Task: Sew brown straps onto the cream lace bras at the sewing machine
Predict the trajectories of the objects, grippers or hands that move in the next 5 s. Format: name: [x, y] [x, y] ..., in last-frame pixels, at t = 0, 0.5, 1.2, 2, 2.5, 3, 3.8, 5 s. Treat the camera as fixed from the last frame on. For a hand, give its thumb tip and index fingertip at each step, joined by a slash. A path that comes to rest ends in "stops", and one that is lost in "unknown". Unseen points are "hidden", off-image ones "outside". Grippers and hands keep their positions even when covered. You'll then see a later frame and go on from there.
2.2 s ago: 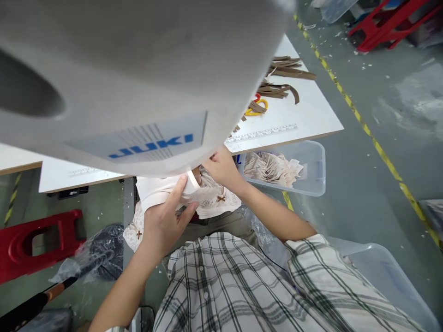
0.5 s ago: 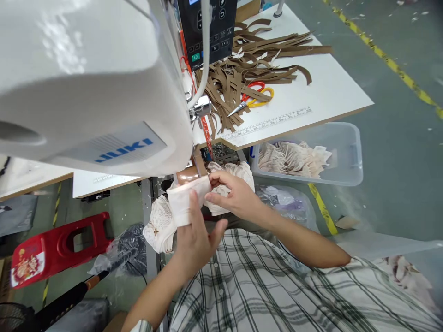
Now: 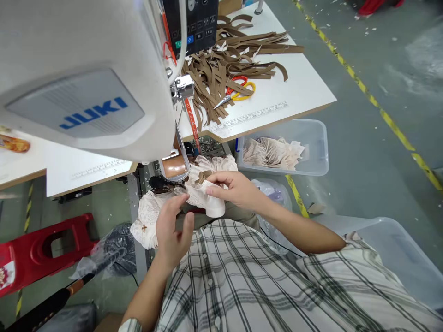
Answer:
cream lace bra: [206, 189] [220, 193] [205, 190] [192, 237] [209, 200] [214, 198] [221, 194] [207, 193]
left hand: [191, 216]/[187, 198] [185, 201]/[180, 189] [183, 209]/[178, 198] [188, 225]/[178, 212] [223, 205]/[220, 197] [214, 201]/[211, 202] [192, 213]/[194, 219] [199, 199]/[200, 204]

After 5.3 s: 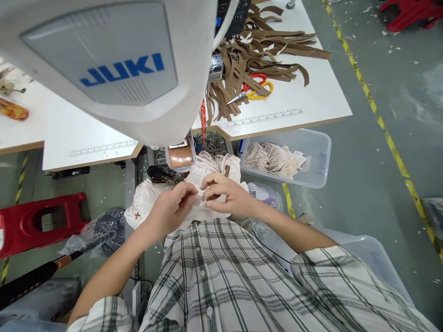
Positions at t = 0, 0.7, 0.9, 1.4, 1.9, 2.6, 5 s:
cream lace bra: [206, 189] [213, 184] [208, 182] [204, 187] [206, 189] [205, 191] [204, 172]
left hand: [192, 197]/[195, 193] [194, 192]/[193, 196] [193, 186]/[196, 186] [191, 188]/[194, 186] [194, 190]/[198, 188] [191, 178]/[190, 183] [177, 165]/[178, 161]
right hand: [206, 202]/[205, 203] [200, 196]/[197, 203] [201, 194]/[197, 197] [200, 190]/[197, 192] [205, 183]/[205, 190] [198, 174]/[200, 179] [189, 143]/[176, 135]

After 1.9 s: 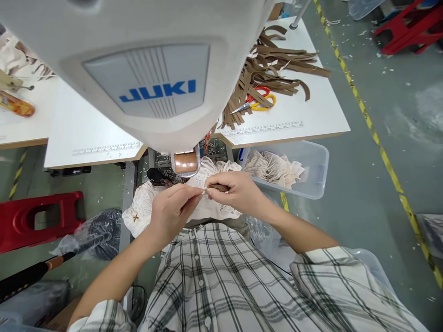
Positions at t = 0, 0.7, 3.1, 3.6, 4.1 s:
cream lace bra: [211, 196] [210, 198] [210, 179] [210, 179] [201, 177]
left hand: [199, 196]/[203, 195] [196, 184]/[194, 189] [183, 170]/[184, 167] [183, 171]/[184, 162] [176, 173]/[172, 163]
right hand: [210, 190]/[210, 197] [203, 180]/[206, 185] [197, 149]/[184, 141] [197, 151]/[185, 139] unknown

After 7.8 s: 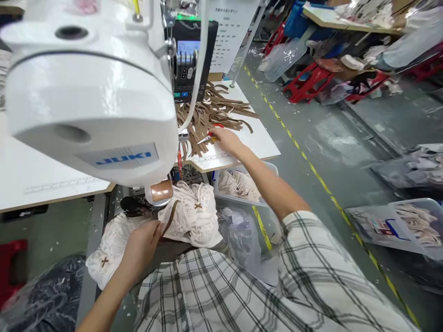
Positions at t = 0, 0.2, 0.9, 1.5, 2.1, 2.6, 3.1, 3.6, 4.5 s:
cream lace bra: [190, 219] [188, 221] [177, 232] [171, 229] [171, 232] [171, 229] [179, 228] [180, 223] [183, 214]
red and yellow scissors: [213, 136] [211, 140] [215, 214] [172, 235] [182, 233] [171, 232] [206, 194] [212, 146] [212, 146]
left hand: [161, 226]/[160, 235] [155, 225]/[157, 227] [151, 223]/[159, 228] [151, 222]/[157, 229] [151, 218]/[153, 228] [152, 218]/[155, 227] [140, 220]/[143, 214] [166, 225]/[163, 232] [164, 208]/[166, 201]
right hand: [218, 140]/[209, 133] [218, 142]/[210, 136] [221, 216]/[216, 203] [183, 240]/[179, 225] [189, 237]/[183, 224] [179, 237]/[173, 224] [207, 195]/[207, 187] [180, 245]/[178, 228] [172, 183]/[176, 184]

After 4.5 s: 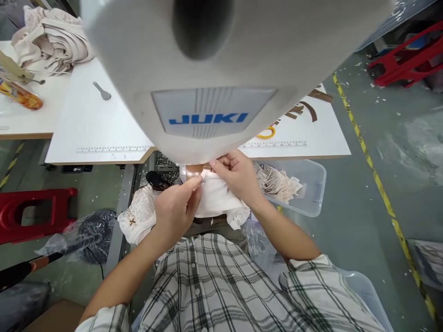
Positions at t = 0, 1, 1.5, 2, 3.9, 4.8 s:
cream lace bra: [218, 198] [215, 190] [222, 190] [223, 191] [221, 204] [211, 214]
left hand: [199, 188]/[200, 182] [190, 177]/[192, 171] [192, 178]/[193, 171] [192, 179]/[193, 172] [203, 210]/[198, 191] [193, 217]/[194, 228]
right hand: [211, 163]/[214, 165] [201, 147]/[200, 146] [205, 145]/[201, 146] [209, 150]/[207, 146] [217, 201]/[216, 200] [237, 207]/[240, 205]

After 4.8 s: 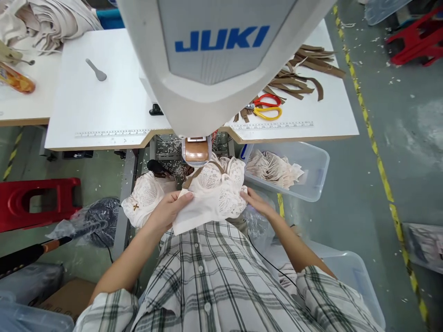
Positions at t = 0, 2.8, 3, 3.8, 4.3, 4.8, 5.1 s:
cream lace bra: [144, 199] [208, 202] [211, 203] [168, 194] [153, 194] stops
left hand: [196, 195]/[196, 206] [209, 189]/[203, 190] [221, 195]/[212, 196] [198, 180]/[197, 175] [196, 193]/[192, 202] [190, 183]/[191, 180] [194, 184]/[196, 179]
right hand: [239, 190]/[242, 188] [230, 195]/[222, 189] [232, 196]/[229, 197] [202, 184]/[203, 186] [200, 194]/[201, 190] [196, 187]/[191, 187] [198, 184]/[195, 185]

